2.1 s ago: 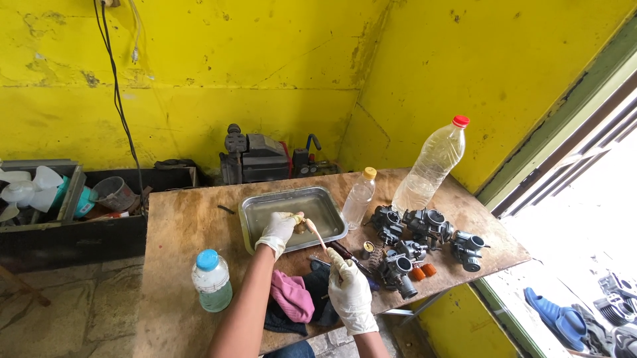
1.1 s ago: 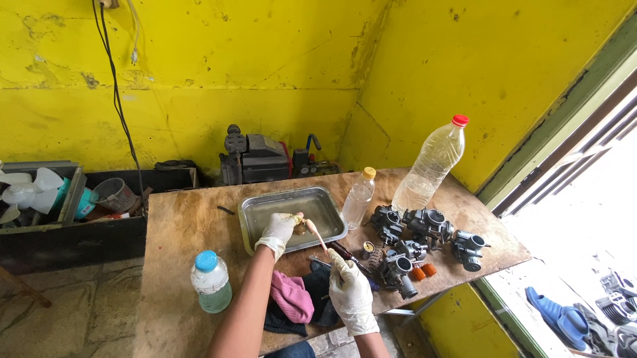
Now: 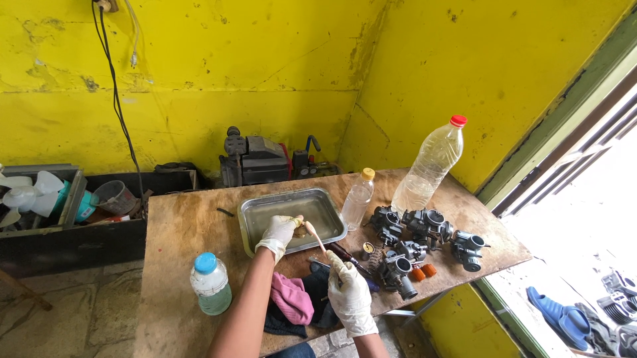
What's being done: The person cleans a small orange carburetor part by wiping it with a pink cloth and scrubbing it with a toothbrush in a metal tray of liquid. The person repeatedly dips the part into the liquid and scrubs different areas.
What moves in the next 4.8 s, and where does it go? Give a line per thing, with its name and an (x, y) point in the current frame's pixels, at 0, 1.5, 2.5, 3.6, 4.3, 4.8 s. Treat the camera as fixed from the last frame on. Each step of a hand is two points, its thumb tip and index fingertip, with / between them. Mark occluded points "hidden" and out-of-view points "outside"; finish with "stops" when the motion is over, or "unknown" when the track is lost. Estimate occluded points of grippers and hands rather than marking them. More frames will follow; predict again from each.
pink toothbrush: (320, 241) (320, 243) (324, 242) (331, 236) (327, 218) (333, 234)
small brass-orange carburetor part: (300, 221) (300, 223) (302, 224) (304, 221) (321, 227) (308, 219)
left hand: (304, 216)/(307, 224) (304, 217)/(309, 226) (305, 218)/(308, 226) (308, 217)/(311, 224) (328, 227)/(328, 229) (312, 216)/(317, 217)
right hand: (336, 268)/(330, 252) (339, 271)/(333, 253) (342, 270)/(335, 252) (337, 263)/(342, 244) (328, 241)/(329, 236) (340, 255)/(344, 259)

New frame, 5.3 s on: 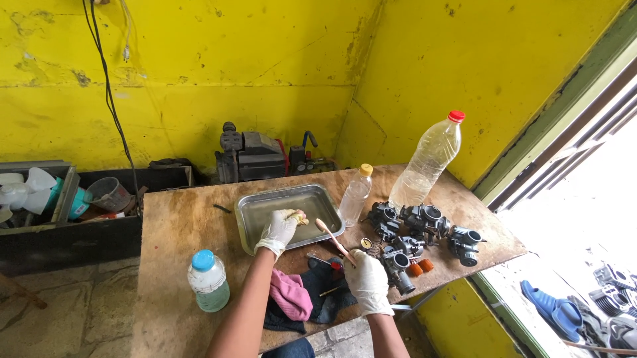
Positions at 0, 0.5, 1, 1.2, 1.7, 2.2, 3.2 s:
pink toothbrush: (334, 241) (338, 237) (327, 237) (339, 231) (347, 232) (343, 238) (342, 245)
small brass-orange carburetor part: (300, 216) (287, 208) hidden hidden hidden hidden hidden
left hand: (302, 213)/(307, 218) (290, 209)/(294, 209) (267, 224)/(270, 209) (270, 226)/(274, 212) (270, 231)/(274, 234) (276, 241)/(281, 240) (286, 230)/(290, 231)
right hand: (346, 260)/(348, 261) (348, 260)/(347, 250) (337, 258)/(336, 250) (346, 254)/(345, 247) (353, 254)/(352, 248) (352, 262)/(348, 257) (350, 269)/(347, 265)

